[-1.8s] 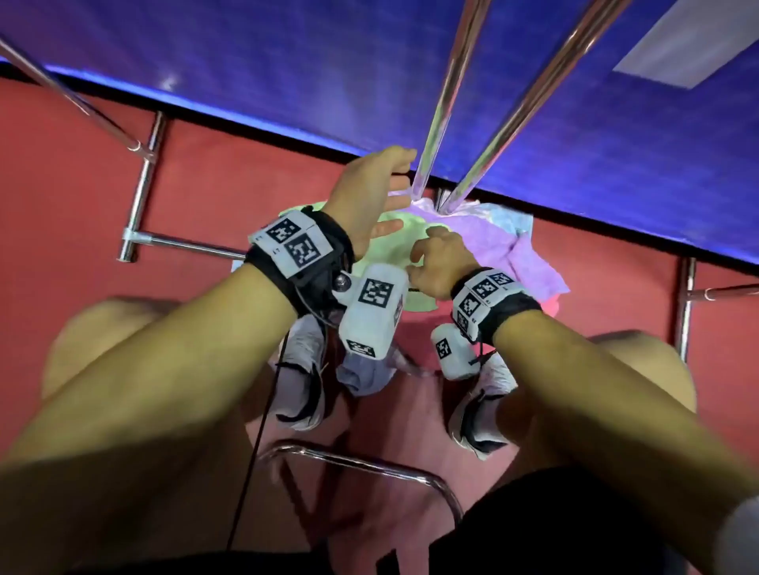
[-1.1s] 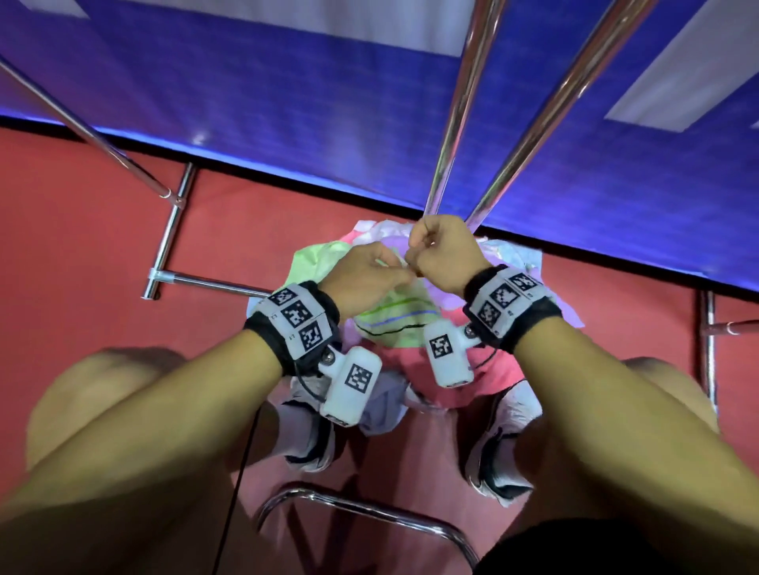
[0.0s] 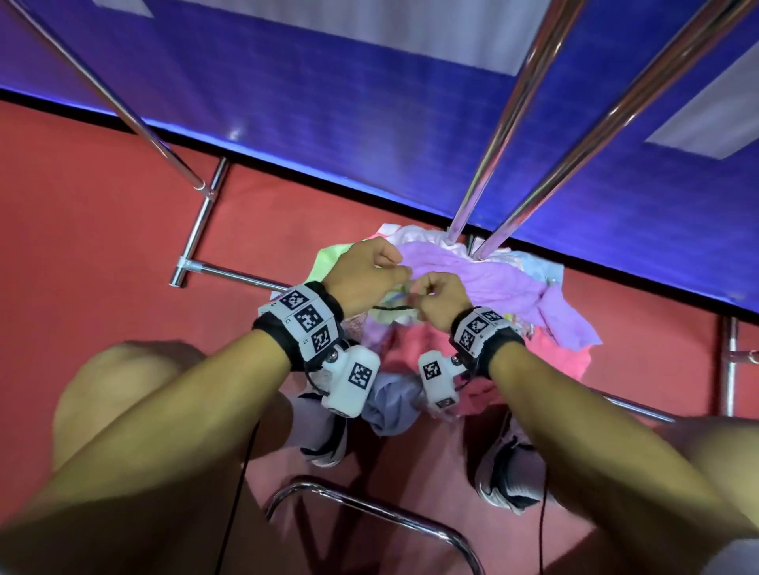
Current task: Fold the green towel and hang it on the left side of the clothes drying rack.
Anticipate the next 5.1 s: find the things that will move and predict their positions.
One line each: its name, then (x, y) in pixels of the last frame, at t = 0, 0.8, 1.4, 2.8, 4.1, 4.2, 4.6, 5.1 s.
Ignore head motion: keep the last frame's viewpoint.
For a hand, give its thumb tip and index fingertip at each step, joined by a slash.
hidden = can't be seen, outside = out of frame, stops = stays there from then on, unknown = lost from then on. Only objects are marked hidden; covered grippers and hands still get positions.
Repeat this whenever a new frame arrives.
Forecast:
left hand: (408, 269)/(400, 263) (648, 46)/(661, 108) unknown

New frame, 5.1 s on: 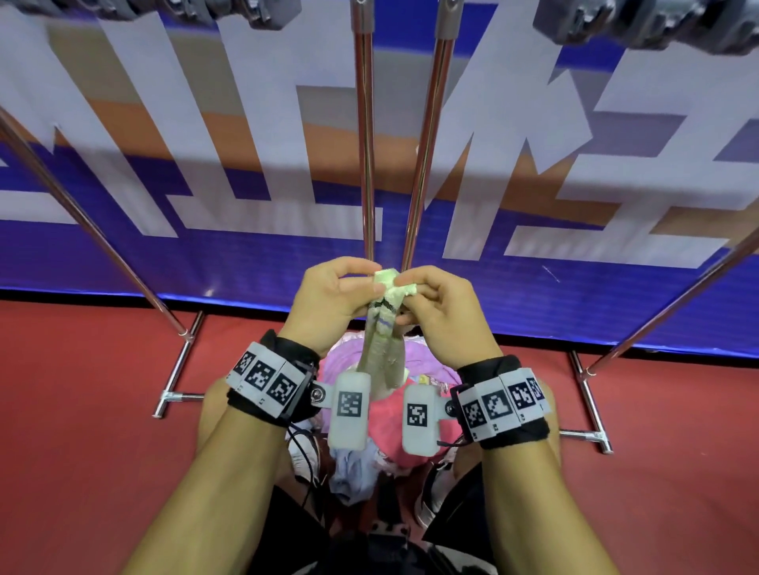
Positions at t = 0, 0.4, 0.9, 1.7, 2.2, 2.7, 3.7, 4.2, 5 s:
green striped towel: (383, 346) (378, 348) (383, 358) (391, 359) (375, 322) (372, 190) (352, 247) (397, 213) (378, 250)
left hand: (384, 286)/(381, 273) (381, 287)/(383, 278) (394, 291)/(398, 282) (401, 293)/(400, 285) (368, 226)/(362, 223) outside (292, 51)/(282, 45) (294, 47)/(285, 39) (387, 100)/(383, 93)
right hand: (407, 297)/(393, 288) (400, 290)/(404, 305) (406, 287)/(412, 306) (395, 288)/(405, 309) (417, 294)/(432, 304) (485, 39)/(480, 37) (457, 79)/(477, 101) (490, 59)/(493, 25) (390, 127)/(387, 126)

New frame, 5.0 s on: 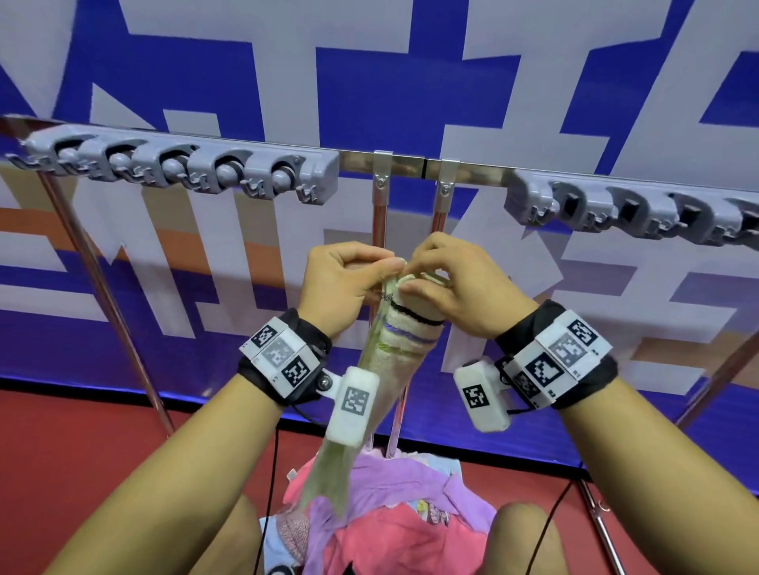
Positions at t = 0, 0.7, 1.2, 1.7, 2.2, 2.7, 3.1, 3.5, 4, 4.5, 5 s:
green striped towel: (385, 373) (383, 403) (381, 363) (376, 384) (403, 392) (392, 356) (398, 338) (388, 354) (389, 336) (371, 293) (318, 223)
left hand: (397, 262)/(395, 257) (391, 263)/(396, 256) (390, 264)/(396, 257) (393, 282)/(391, 257) (420, 329)/(422, 308) (393, 339)/(394, 343) (431, 304)/(421, 316) (395, 337)/(384, 352) (403, 307)/(396, 320) (357, 262)/(368, 264) (298, 188)/(308, 193)
right hand: (399, 282)/(396, 279) (404, 275)/(404, 277) (405, 268)/(408, 274) (397, 264)/(418, 254) (422, 246)/(426, 260) (519, 240)/(519, 257) (462, 302)/(462, 296) (415, 323)/(418, 327) (394, 323)/(399, 325) (388, 269)/(373, 273) (327, 189)/(324, 205)

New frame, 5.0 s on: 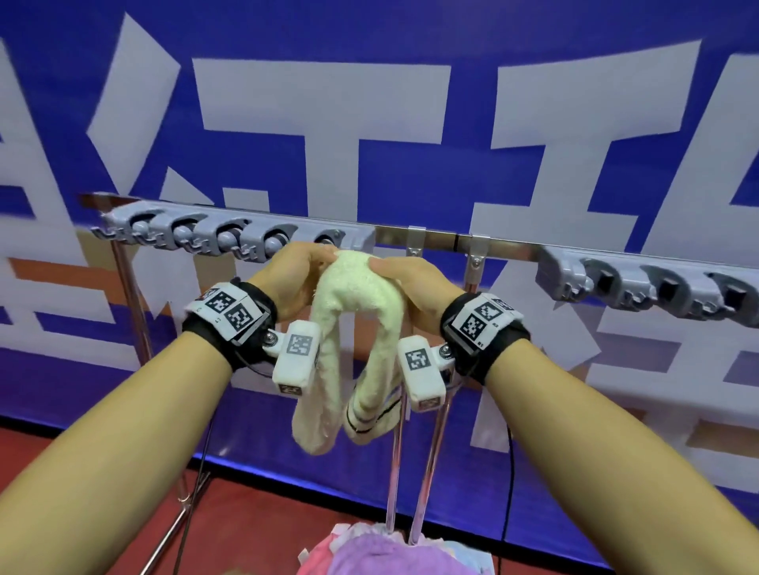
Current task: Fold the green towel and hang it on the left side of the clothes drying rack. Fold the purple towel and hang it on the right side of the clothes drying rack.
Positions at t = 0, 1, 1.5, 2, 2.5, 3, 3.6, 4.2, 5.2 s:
green striped towel: (353, 290) (355, 328) (332, 346) (344, 338) (342, 346) (340, 328) (348, 414) stops
left hand: (338, 261)/(347, 266) (335, 313)/(347, 252) (323, 277)/(336, 243) (320, 277)/(341, 258) (321, 313)/(342, 273) (327, 368)/(335, 328) (384, 484)/(376, 469) (406, 526)/(409, 521) (381, 524)/(380, 521)
right hand: (366, 262)/(360, 276) (350, 264)/(352, 277) (320, 302)/(344, 264) (362, 304)/(349, 278) (348, 318)/(351, 312) (340, 365)/(350, 357) (392, 483)/(395, 468) (425, 547)/(425, 541) outside

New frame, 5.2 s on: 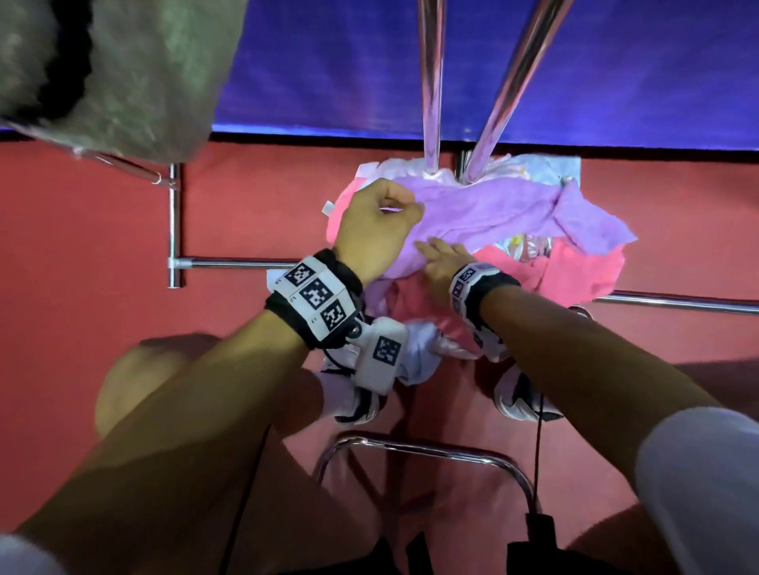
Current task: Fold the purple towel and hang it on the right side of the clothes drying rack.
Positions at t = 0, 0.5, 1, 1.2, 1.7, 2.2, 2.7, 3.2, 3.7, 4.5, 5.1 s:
purple towel: (486, 213) (493, 215) (482, 236) (472, 280) (457, 301) (489, 334) hidden hidden hidden hidden hidden
left hand: (416, 206)/(412, 204) (421, 219)/(422, 201) (456, 218)/(458, 164) (447, 217)/(445, 216) (462, 233)/(439, 231) (478, 237)/(477, 227) unknown
right hand: (422, 282)/(415, 271) (424, 259)/(422, 257) (455, 180)/(448, 185) (477, 219)/(483, 229) (505, 216)/(489, 210) (483, 288)/(463, 224) unknown

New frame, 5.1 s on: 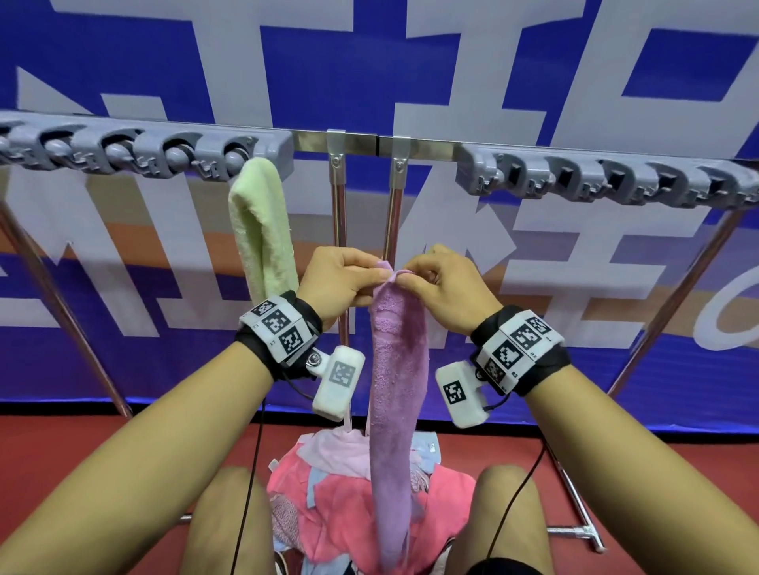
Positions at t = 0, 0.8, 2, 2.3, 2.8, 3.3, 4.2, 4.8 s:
purple towel: (397, 397) (377, 370) (354, 351) (354, 348) (374, 362) (379, 393) stops
left hand: (389, 274)/(388, 268) (379, 270)/(389, 264) (326, 240)/(336, 239) (312, 236)/(321, 237) (317, 235)/(324, 238) (347, 259)/(349, 261) (378, 268)/(390, 259) (380, 287)/(382, 267)
right hand: (397, 274)/(398, 283) (389, 265)/(408, 292) (408, 281)/(419, 297) (422, 269)/(428, 282) (443, 248)/(456, 239) (433, 275)/(411, 274) (384, 270)/(384, 271) (386, 275)/(396, 261)

